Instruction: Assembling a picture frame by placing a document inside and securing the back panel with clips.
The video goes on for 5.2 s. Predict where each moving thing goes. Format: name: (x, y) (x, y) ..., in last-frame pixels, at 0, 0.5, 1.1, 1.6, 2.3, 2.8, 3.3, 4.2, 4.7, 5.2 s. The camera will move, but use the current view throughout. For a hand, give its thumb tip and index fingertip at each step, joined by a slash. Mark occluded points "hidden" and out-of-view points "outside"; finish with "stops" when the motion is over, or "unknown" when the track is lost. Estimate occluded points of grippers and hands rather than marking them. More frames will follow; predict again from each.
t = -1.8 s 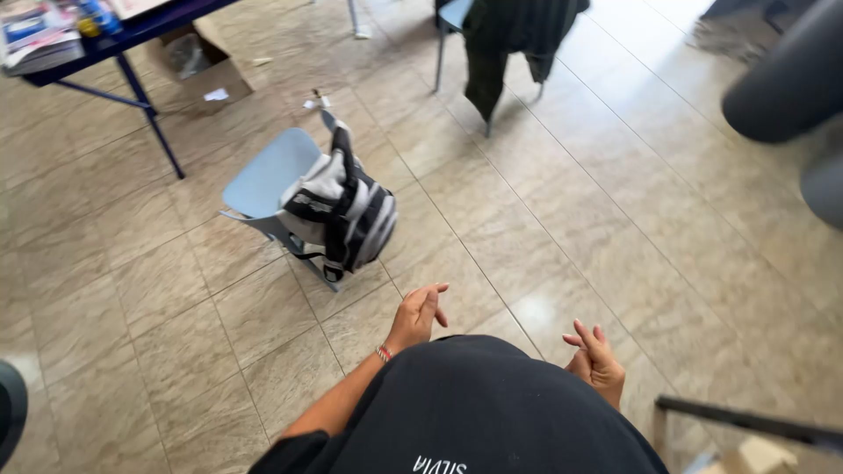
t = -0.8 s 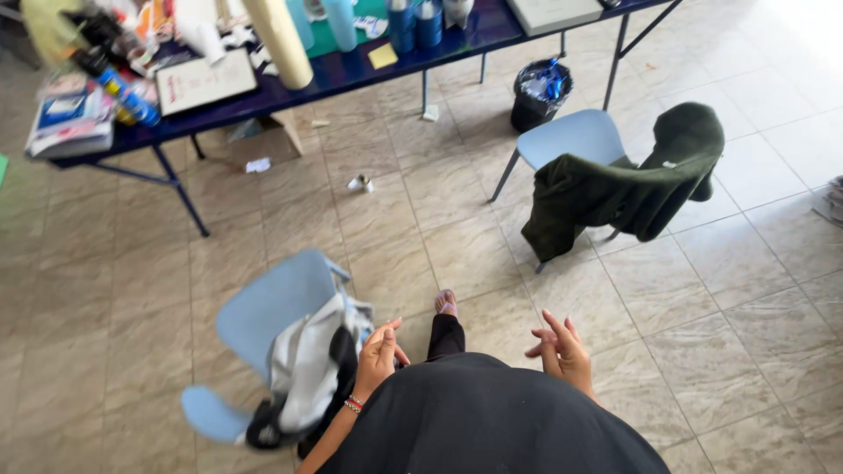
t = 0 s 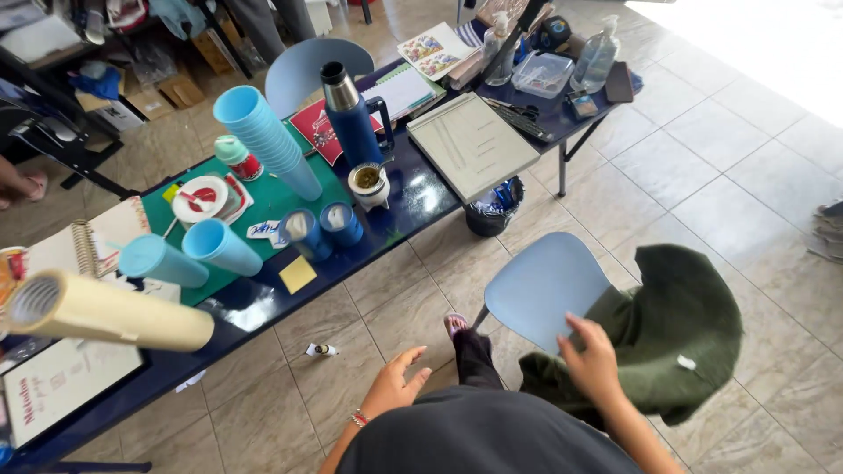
left hand: (429, 370)/(425, 348) (395, 243)/(392, 235) (461, 199)/(439, 187) (476, 206)/(454, 174) (470, 212)/(454, 182) (471, 211)/(455, 181) (471, 208)/(456, 178) (480, 190)/(450, 183) (480, 202)/(459, 190) (425, 226)/(433, 239)
right hand: (561, 338)/(567, 316) (527, 20)/outside (565, 168)/(566, 155) (559, 183)/(561, 170) (559, 189)/(561, 178) (560, 188)/(563, 178) (560, 190)/(563, 180) (534, 158)/(547, 158) (533, 155)/(546, 152) (499, 163)/(497, 146)

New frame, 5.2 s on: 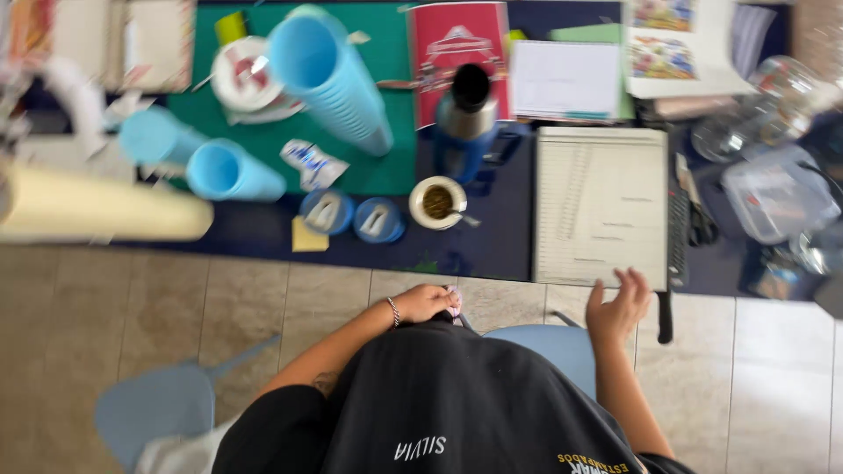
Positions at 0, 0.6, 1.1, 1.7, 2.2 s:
left hand: (462, 295)/(462, 306) (343, 345)/(334, 324) (303, 378)/(301, 358) (268, 374)/(266, 352) (241, 364)/(236, 345)
right hand: (601, 282)/(616, 270) (447, 302)/(445, 287) (375, 345)/(368, 330) (299, 167)/(297, 154) (308, 177)/(318, 168)

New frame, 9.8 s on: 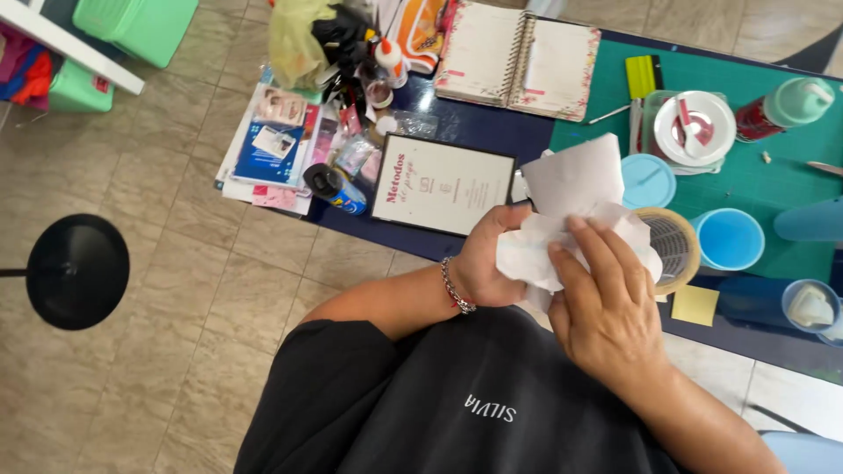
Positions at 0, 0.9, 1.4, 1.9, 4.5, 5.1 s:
bunch of white backing paper: (580, 191) (549, 359) outside outside hidden hidden
left hand: (526, 211)/(579, 221) (547, 300)/(600, 332) (823, 416)/outside outside (781, 133)/(767, 132) unknown
right hand: (567, 284)/(555, 247) (500, 342)/(580, 344) outside outside unknown

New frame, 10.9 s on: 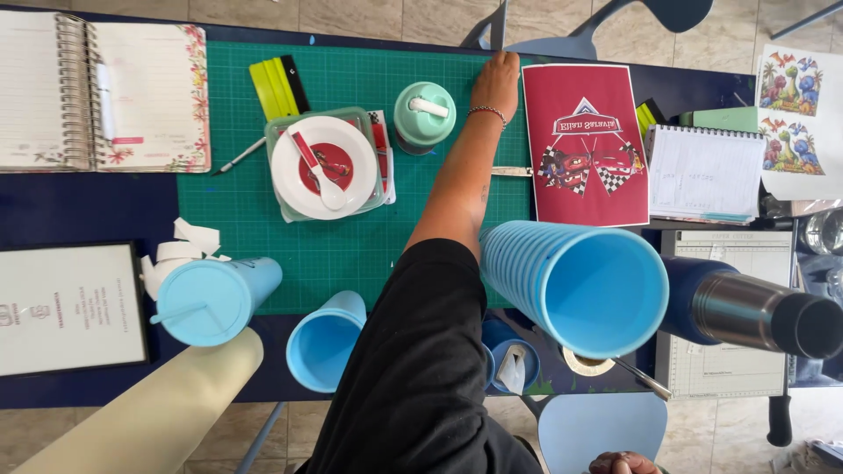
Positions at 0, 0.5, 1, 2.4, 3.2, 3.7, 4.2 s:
left hand: (503, 73)/(515, 70) outside/(568, 11) outside outside outside outside outside

